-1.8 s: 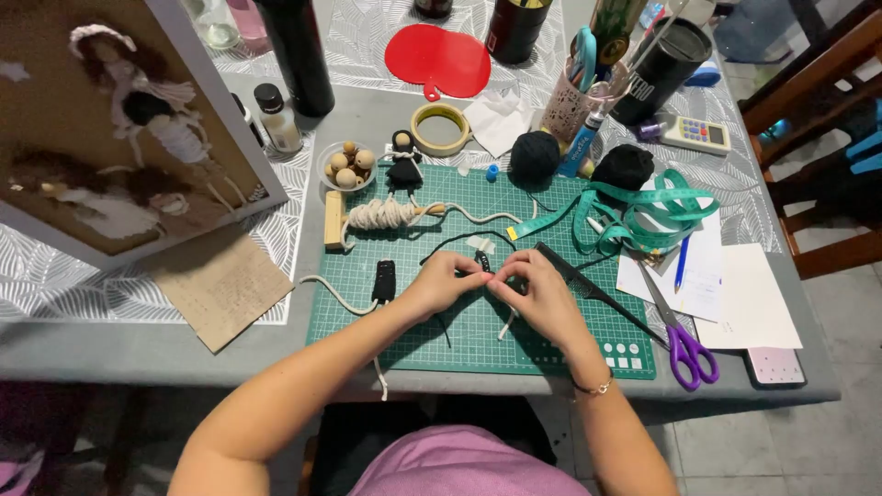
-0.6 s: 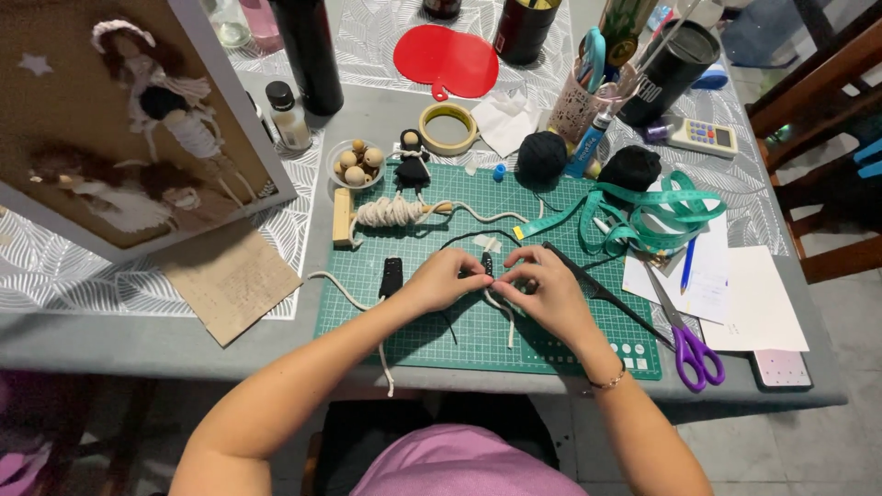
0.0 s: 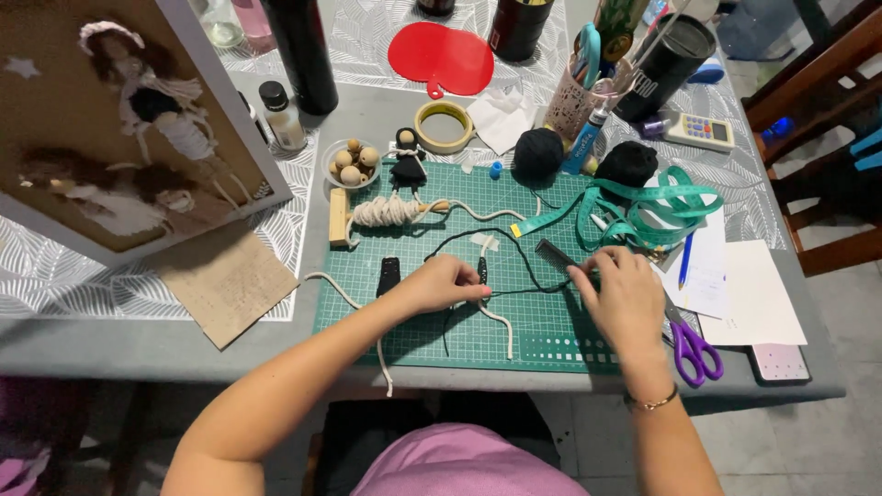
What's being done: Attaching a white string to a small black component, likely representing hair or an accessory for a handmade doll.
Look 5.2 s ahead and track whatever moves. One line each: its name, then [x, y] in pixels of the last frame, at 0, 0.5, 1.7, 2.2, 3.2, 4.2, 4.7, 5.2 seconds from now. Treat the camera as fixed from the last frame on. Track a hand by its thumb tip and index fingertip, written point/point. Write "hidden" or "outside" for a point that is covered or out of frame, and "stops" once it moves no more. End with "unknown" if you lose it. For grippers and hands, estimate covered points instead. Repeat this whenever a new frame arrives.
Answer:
thin black yarn strand: [521, 291] [483, 291] [484, 294] [484, 296] [484, 313] [503, 308] [511, 308] [513, 308]
left hand: [486, 296]/[478, 295] [467, 290]/[464, 281] [472, 294]/[466, 288] [464, 289]/[460, 287] [485, 372]/[481, 338] [495, 283]/[487, 285] [496, 283]/[493, 275] [494, 290]/[491, 277]
right hand: [573, 271]/[591, 274] [495, 289]/[494, 282] [495, 296]/[495, 290] [498, 291]/[498, 287] [474, 324]/[466, 299] [496, 296]/[498, 289] stops

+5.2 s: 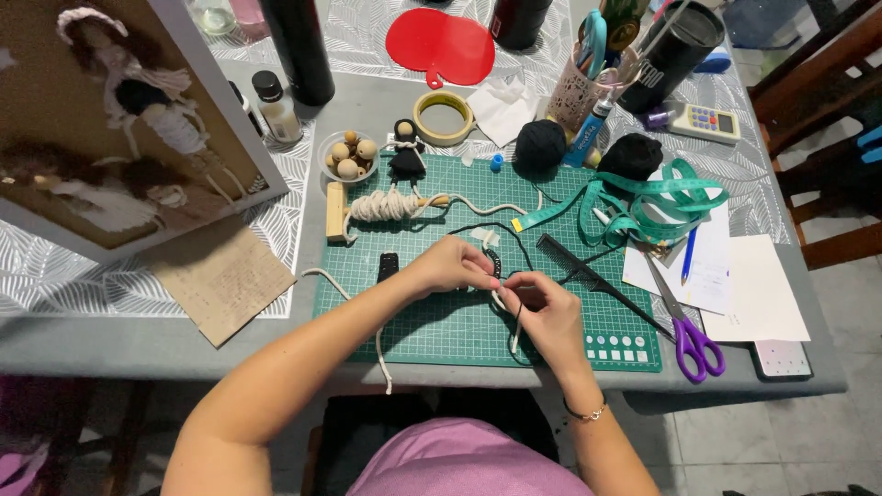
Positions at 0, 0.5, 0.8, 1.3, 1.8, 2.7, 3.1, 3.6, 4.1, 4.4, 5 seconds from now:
thin black yarn strand: [515, 306] [536, 286] [502, 281] [511, 275] [506, 285] [503, 279] [505, 282] [497, 273] [495, 271] [494, 267] [488, 271]
right hand: [499, 290]/[504, 284] [604, 311]/[602, 286] [503, 287]/[496, 259] [519, 278]/[515, 274] [509, 298]/[504, 291] [501, 284]/[500, 276] [502, 286]/[496, 274] [500, 278]/[498, 271] [496, 277]/[496, 271] [498, 275]/[496, 271] [490, 277]/[489, 270]

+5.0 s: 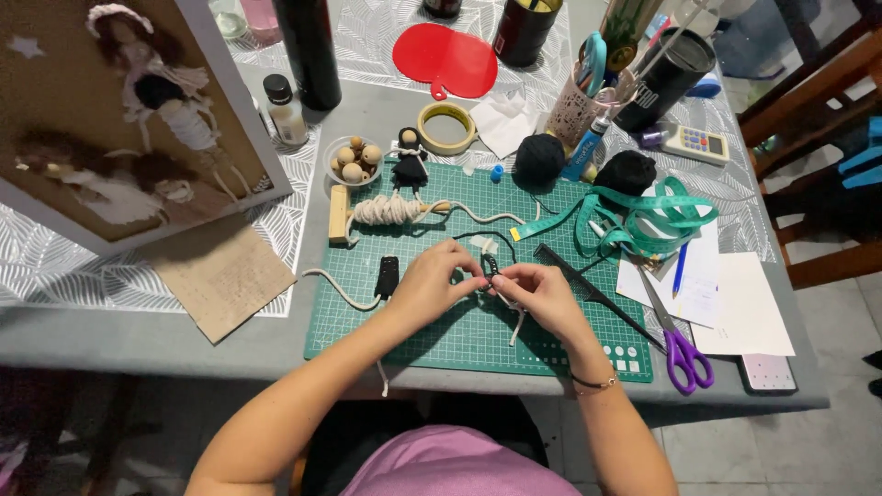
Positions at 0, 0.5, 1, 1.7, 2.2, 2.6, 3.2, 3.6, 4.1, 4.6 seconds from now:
white cord with black knots: [492, 278] [494, 280] [491, 292] [489, 295] [493, 290] [496, 292] [497, 293] [497, 293] [503, 288] [507, 289]
thin black yarn strand: [488, 277] [488, 282] [468, 291] [492, 302] [493, 293] [498, 296] [501, 302] [502, 299] [513, 292] [509, 296]
left hand: [486, 284]/[478, 279] [483, 281]/[481, 280] [432, 280]/[421, 288] [470, 311]/[465, 288] [478, 293]/[478, 287] [477, 291]/[489, 288] [473, 293]/[467, 297] [481, 302]/[476, 300] [505, 289]/[503, 293] [503, 291]/[503, 289]
right hand: [489, 284]/[488, 277] [491, 285]/[489, 279] [503, 306]/[499, 299] [521, 307]/[520, 295] [508, 299]/[503, 290] [520, 303]/[508, 297] [527, 300]/[523, 298] [526, 302]/[521, 297] [529, 301]/[522, 283] [511, 306]/[506, 300]

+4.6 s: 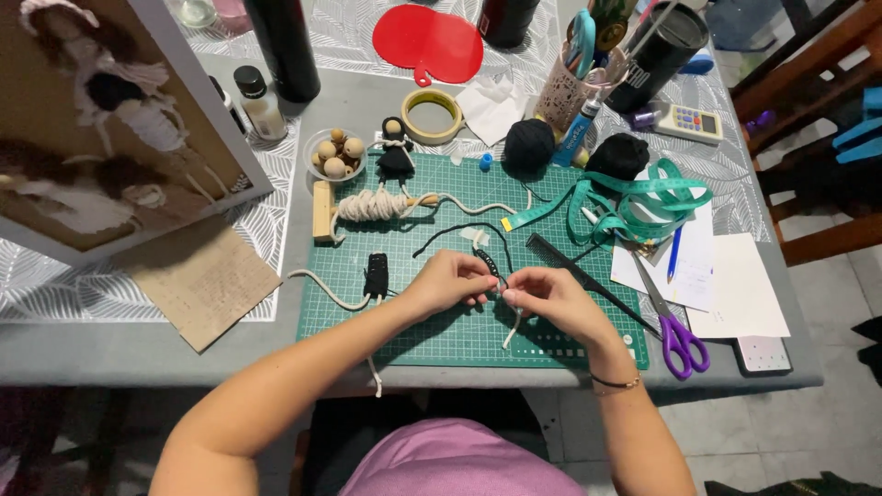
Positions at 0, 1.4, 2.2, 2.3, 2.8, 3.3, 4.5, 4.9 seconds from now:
thin black yarn strand: [502, 288] [499, 273] [485, 263] [483, 264] [491, 268] stops
left hand: [495, 283]/[496, 281] [496, 281]/[496, 272] [444, 257]/[453, 255] [451, 283]/[453, 262] [488, 285]/[480, 285] [488, 261]/[476, 261] [487, 264]/[494, 269] [496, 272]/[490, 267]
right hand: [504, 298]/[498, 292] [505, 273]/[513, 258] [502, 269]/[514, 257] [502, 269]/[513, 258] [499, 270]/[513, 262] stops

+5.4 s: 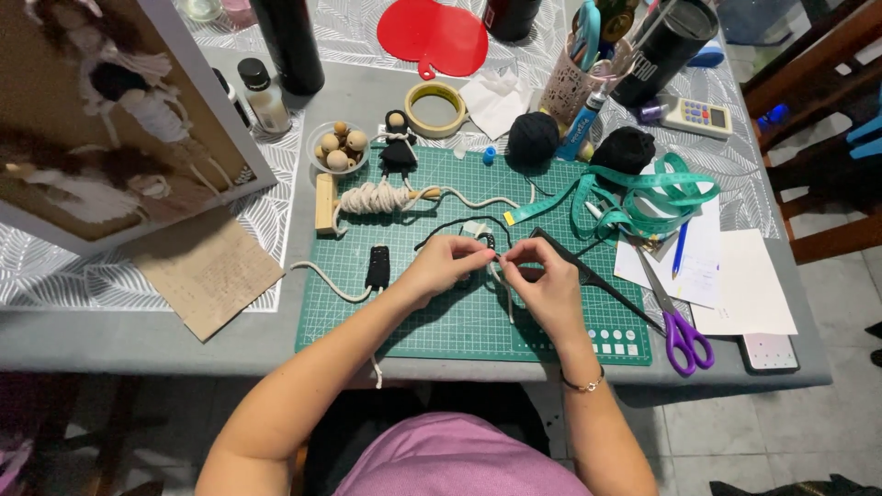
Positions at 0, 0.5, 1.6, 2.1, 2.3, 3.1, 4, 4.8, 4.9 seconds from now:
white cord with black knots: [493, 259] [492, 258] [487, 273] stops
thin black yarn strand: [499, 258] [496, 256] [498, 274] [469, 280] [466, 284] [490, 283] stops
left hand: [494, 255]/[493, 256] [491, 257]/[492, 258] [488, 272]/[484, 275] [439, 280]/[431, 285] [426, 285]/[416, 290] [481, 280]/[473, 277] [476, 273]/[478, 273] [480, 284]/[477, 279] [479, 283]/[478, 276]
right hand: [499, 264]/[508, 256] [497, 261]/[499, 258] [502, 290]/[506, 251] [502, 284]/[498, 278] [511, 286]/[508, 283] [500, 284]/[497, 277] stops

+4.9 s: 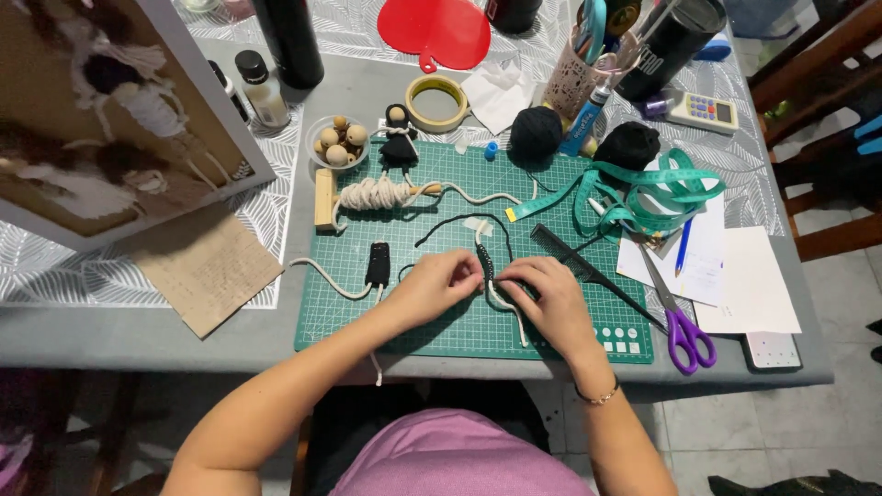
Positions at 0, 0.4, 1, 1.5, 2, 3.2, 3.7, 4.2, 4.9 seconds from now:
white cord with black knots: [489, 278] [493, 279] [497, 277] [497, 276] [496, 259] [500, 265] [493, 270] stops
thin black yarn strand: [492, 287] [493, 287] [499, 283] [499, 282] [480, 295] [504, 299] [538, 282] [504, 278] [503, 283]
left hand: [481, 282]/[480, 275] [491, 276]/[487, 271] [488, 283]/[496, 272] [492, 283]/[500, 278] [502, 270]/[504, 275] [507, 263]/[503, 273] [501, 275]/[497, 275] stops
right hand: [503, 285]/[499, 279] [500, 285]/[498, 275] [508, 279]/[511, 268] [510, 281]/[512, 275] [487, 285]/[479, 282] [505, 271]/[520, 272] [588, 291]/[598, 273] [507, 279]/[505, 276] [508, 292]/[507, 288]

